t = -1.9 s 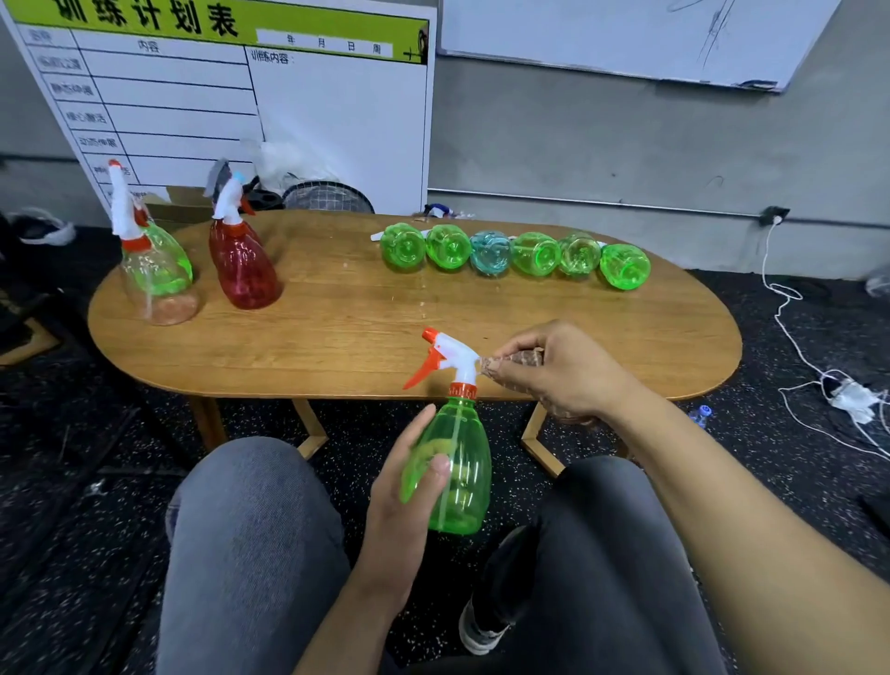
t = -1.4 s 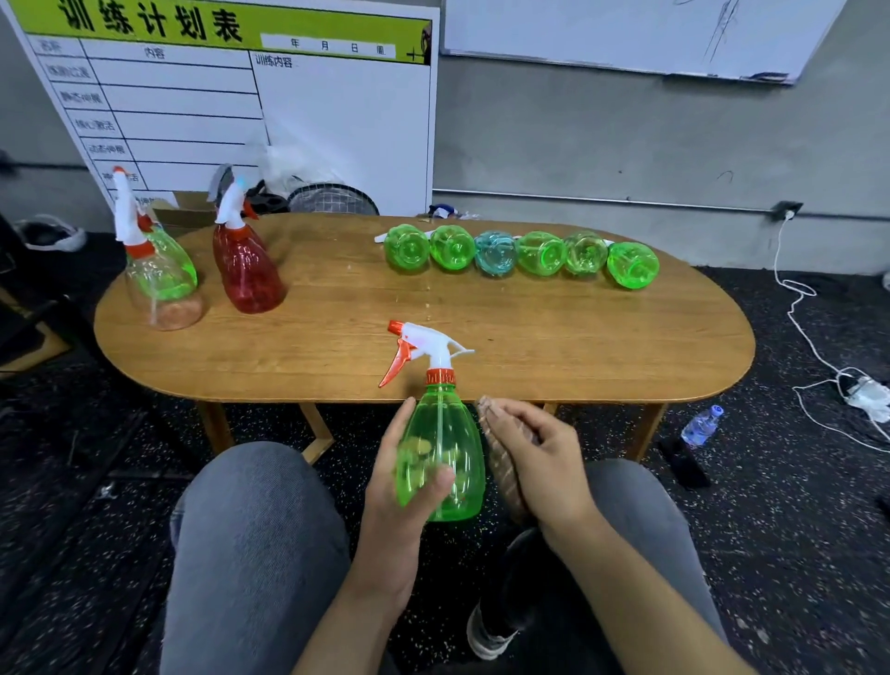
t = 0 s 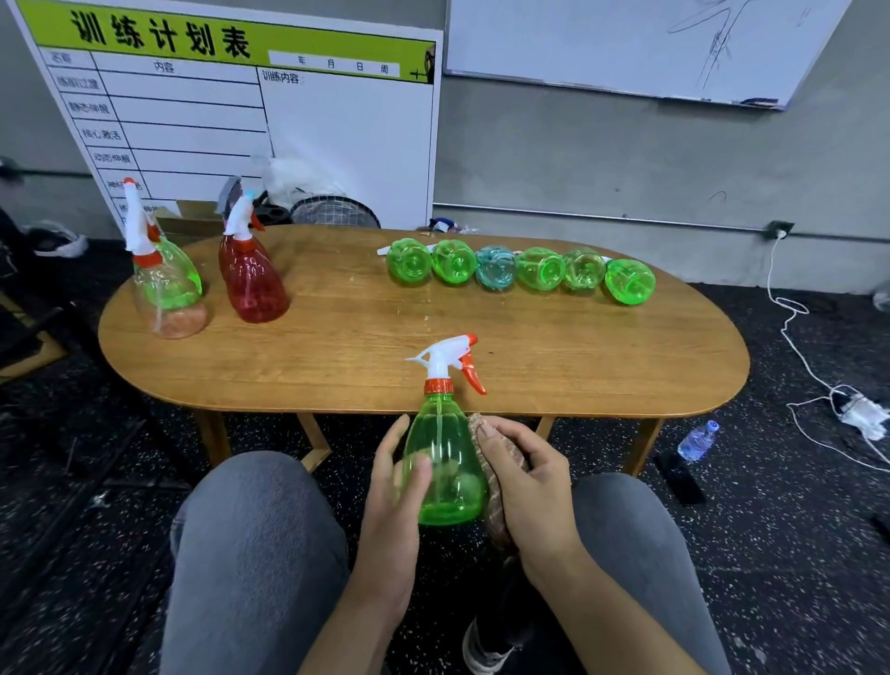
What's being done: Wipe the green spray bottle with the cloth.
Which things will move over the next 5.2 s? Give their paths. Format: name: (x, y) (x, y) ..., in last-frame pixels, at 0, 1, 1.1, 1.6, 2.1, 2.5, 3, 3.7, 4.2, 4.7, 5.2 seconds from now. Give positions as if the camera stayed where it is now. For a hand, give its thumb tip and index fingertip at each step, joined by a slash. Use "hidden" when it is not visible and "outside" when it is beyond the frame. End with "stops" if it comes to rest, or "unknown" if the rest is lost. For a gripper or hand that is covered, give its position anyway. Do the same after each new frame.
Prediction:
brown patterned cloth: (496, 476) (489, 360) (474, 376) (478, 386) (477, 387) (471, 390) (504, 366) (505, 366) (512, 376) (538, 390) (540, 362)
left hand: (438, 448)/(417, 413) (453, 477)/(426, 415) (450, 475)/(421, 416) (444, 467)/(415, 411) (448, 474)/(420, 413) (454, 476)/(425, 415) (454, 475)/(426, 416) (451, 473)/(422, 414) (444, 466)/(413, 409) (444, 469)/(412, 411) (456, 479)/(426, 415)
right hand: (484, 432)/(475, 426) (460, 353)/(465, 338) (443, 373)/(442, 357) (447, 382)/(446, 367) (444, 379)/(445, 369) (439, 384)/(439, 374) (476, 357)/(480, 346) (481, 357)/(483, 343) (485, 366)/(485, 354) (507, 386)/(505, 371) (515, 349)/(515, 332)

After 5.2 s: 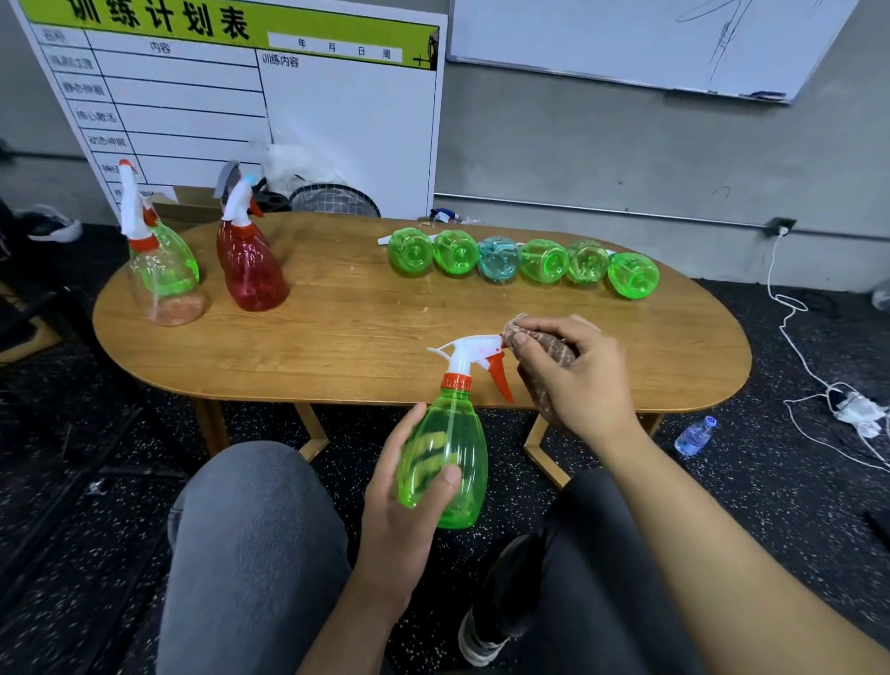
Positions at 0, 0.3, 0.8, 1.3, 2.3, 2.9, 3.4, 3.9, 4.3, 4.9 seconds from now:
green spray bottle: (448, 444) (448, 444) (448, 445) (437, 438) (413, 376) (397, 395) (413, 385) (403, 382) stops
brown patterned cloth: (545, 355) (545, 353) (547, 348) (529, 367) (501, 384) (431, 387) (477, 376) (463, 401) (447, 387) (457, 388)
left hand: (459, 472)/(428, 407) (458, 473)/(429, 407) (459, 474)/(430, 408) (446, 456)/(415, 400) (461, 421)/(389, 330) (428, 425)/(398, 341) (461, 431)/(391, 338) (447, 425)/(383, 339) (450, 436)/(399, 343) (449, 434)/(393, 339)
right hand: (520, 341)/(521, 324) (519, 338)/(520, 322) (518, 332)/(520, 318) (502, 353)/(502, 335) (473, 378)/(474, 354) (401, 376)/(394, 356) (452, 369)/(447, 350) (438, 394)/(431, 376) (424, 380)/(418, 361) (430, 379)/(427, 359)

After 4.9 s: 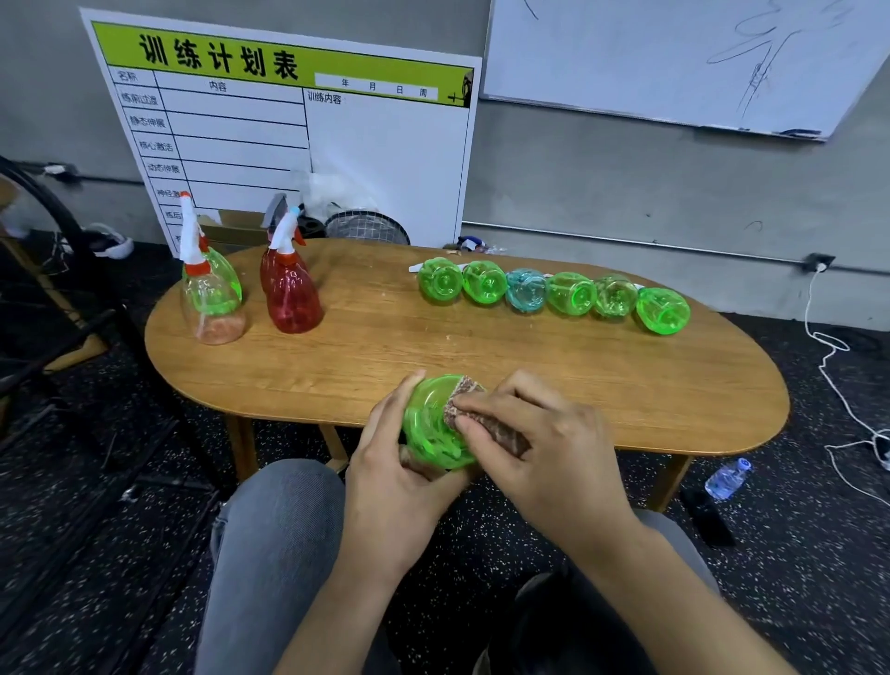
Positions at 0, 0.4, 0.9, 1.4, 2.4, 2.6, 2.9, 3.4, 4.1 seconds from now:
green spray bottle: (437, 419) (446, 407) (413, 391) (369, 363) (358, 261) stops
green spray bottle: (439, 280) (439, 280) (439, 280) (439, 280) (439, 280) (439, 280) (439, 280) (442, 279) (485, 323)
brown patterned cloth: (489, 423) (530, 404) (498, 420) (447, 394) (426, 293) (438, 293) (478, 294) (507, 305) (525, 364)
left hand: (477, 467)/(428, 371) (487, 470)/(431, 367) (434, 421)/(411, 372) (415, 413)/(354, 340) (374, 294)/(338, 251) (382, 300)/(331, 263) (429, 305)/(390, 267) (459, 296)/(441, 255) (513, 378)/(465, 316)
right hand: (465, 413)/(461, 393) (498, 390)/(494, 374) (469, 405)/(462, 395) (422, 384)/(417, 375) (414, 283)/(413, 280) (425, 284)/(424, 280) (465, 283)/(463, 279) (495, 294)/(494, 291) (533, 343)/(522, 326)

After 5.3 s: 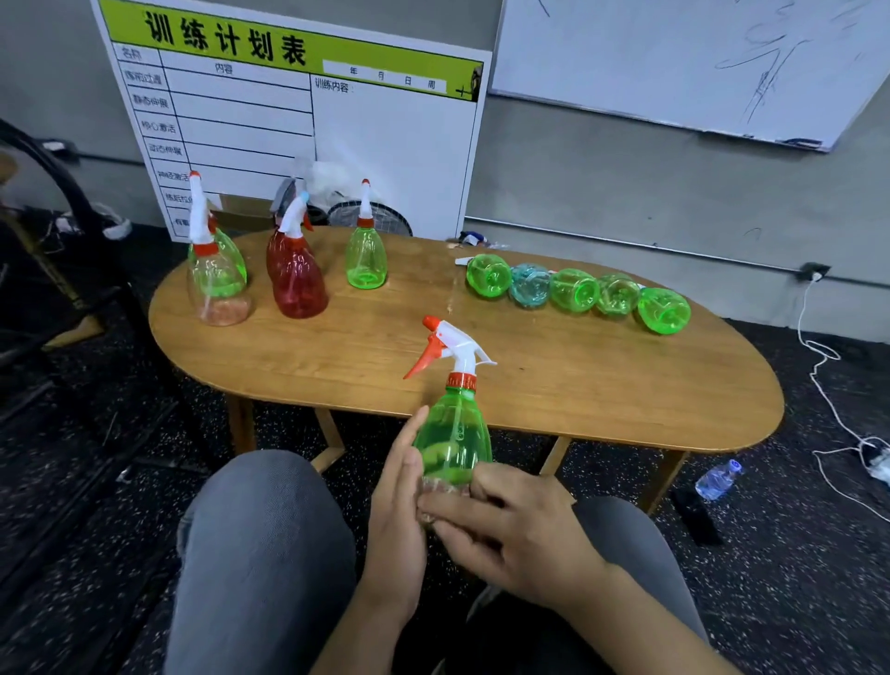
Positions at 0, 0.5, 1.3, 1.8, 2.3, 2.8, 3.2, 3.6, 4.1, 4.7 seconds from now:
green spray bottle: (453, 438) (455, 452) (454, 449) (466, 454) (473, 456) (458, 449) (453, 454) (458, 451) (458, 454) (465, 458)
brown patterned cloth: (442, 491) (458, 455) (442, 493) (490, 425) (502, 406) (447, 487) (467, 442) (457, 467) (445, 494) (480, 425)
left hand: (415, 448)/(429, 406) (422, 451)/(436, 414) (417, 452)/(433, 416) (442, 451)/(446, 414) (450, 463)/(452, 413) (419, 456)/(441, 415) (421, 451)/(435, 412) (422, 449)/(443, 414) (425, 450)/(440, 418) (445, 449)/(449, 414)
right hand: (441, 509)/(426, 492) (457, 447)/(441, 429) (439, 508)/(426, 490) (485, 408)/(467, 391) (495, 387)/(481, 367) (446, 501)/(433, 485) (464, 425)/(446, 408) (455, 455)/(440, 441) (440, 513)/(426, 495) (477, 406)/(457, 396)

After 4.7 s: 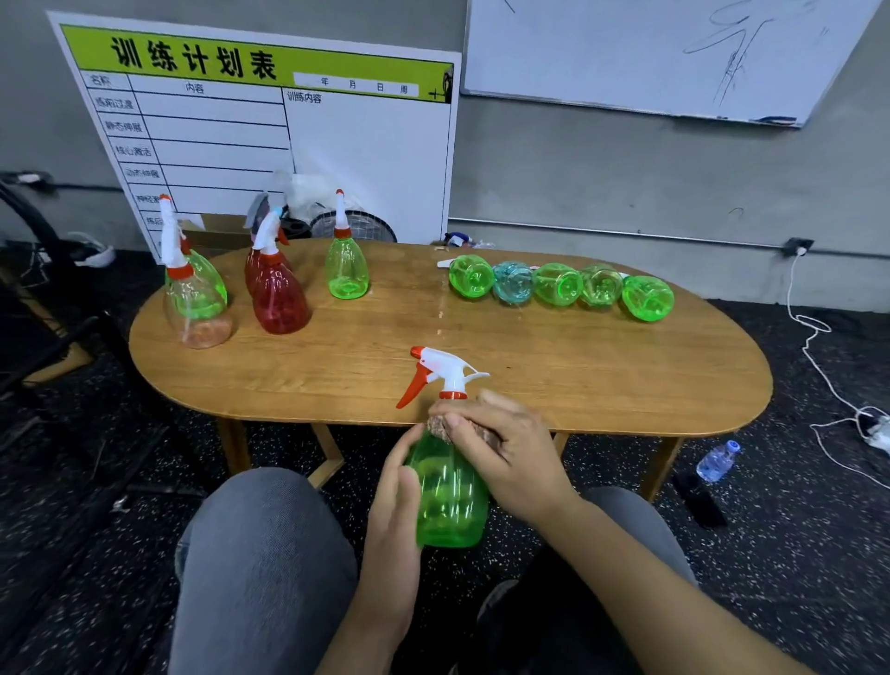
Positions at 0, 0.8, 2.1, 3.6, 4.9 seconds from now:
brown patterned cloth: (462, 430) (430, 508) (447, 460) (434, 516) (452, 452)
left hand: (425, 458)/(430, 422) (406, 461)/(421, 420) (407, 462)/(425, 429) (403, 468)/(424, 426) (401, 461)/(423, 429)
right hand: (456, 412)/(437, 403) (430, 523)/(416, 505) (444, 454)/(429, 439) (432, 524)/(419, 509) (443, 440)/(430, 424)

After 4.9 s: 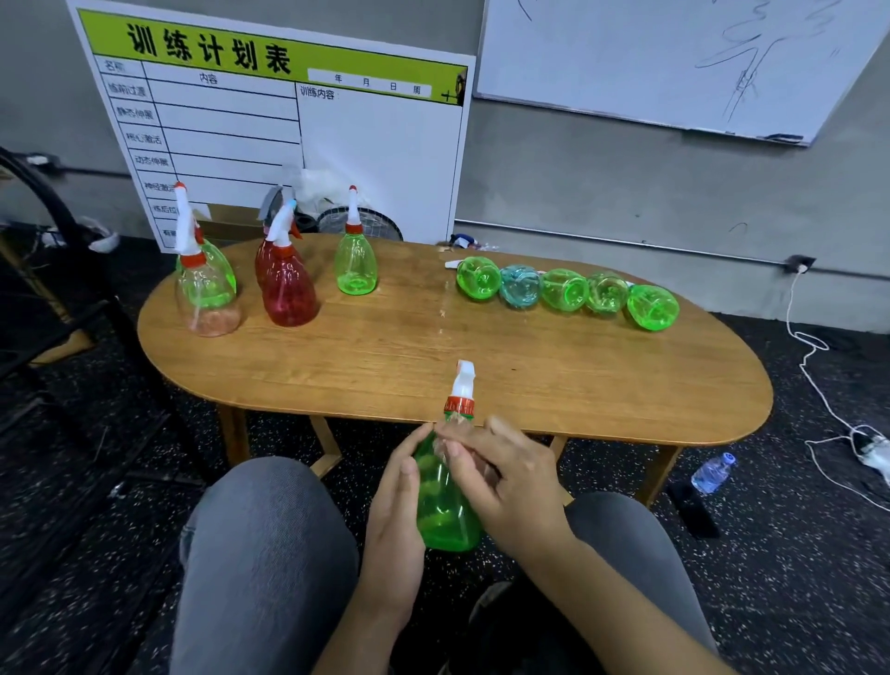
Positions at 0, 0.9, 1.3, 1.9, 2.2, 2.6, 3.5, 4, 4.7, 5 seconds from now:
brown patterned cloth: (462, 448) (493, 421) (469, 441) (480, 435) (437, 474) (480, 434) (509, 448) (483, 430) (478, 428) (444, 474)
left hand: (410, 455)/(431, 425) (454, 456)/(440, 416) (420, 458)/(433, 417) (427, 452)/(443, 420) (410, 465)/(433, 425) (425, 451)/(439, 419) (457, 467)/(435, 414) (431, 461)/(441, 415) (425, 458)/(438, 416) (414, 465)/(432, 426)
right hand: (453, 436)/(440, 420) (487, 399)/(470, 382) (464, 425)/(446, 408) (472, 417)/(457, 397) (432, 487)/(415, 470) (471, 423)/(457, 402) (510, 431)/(494, 409) (473, 410)/(459, 396) (471, 409)/(456, 393) (443, 481)/(428, 463)

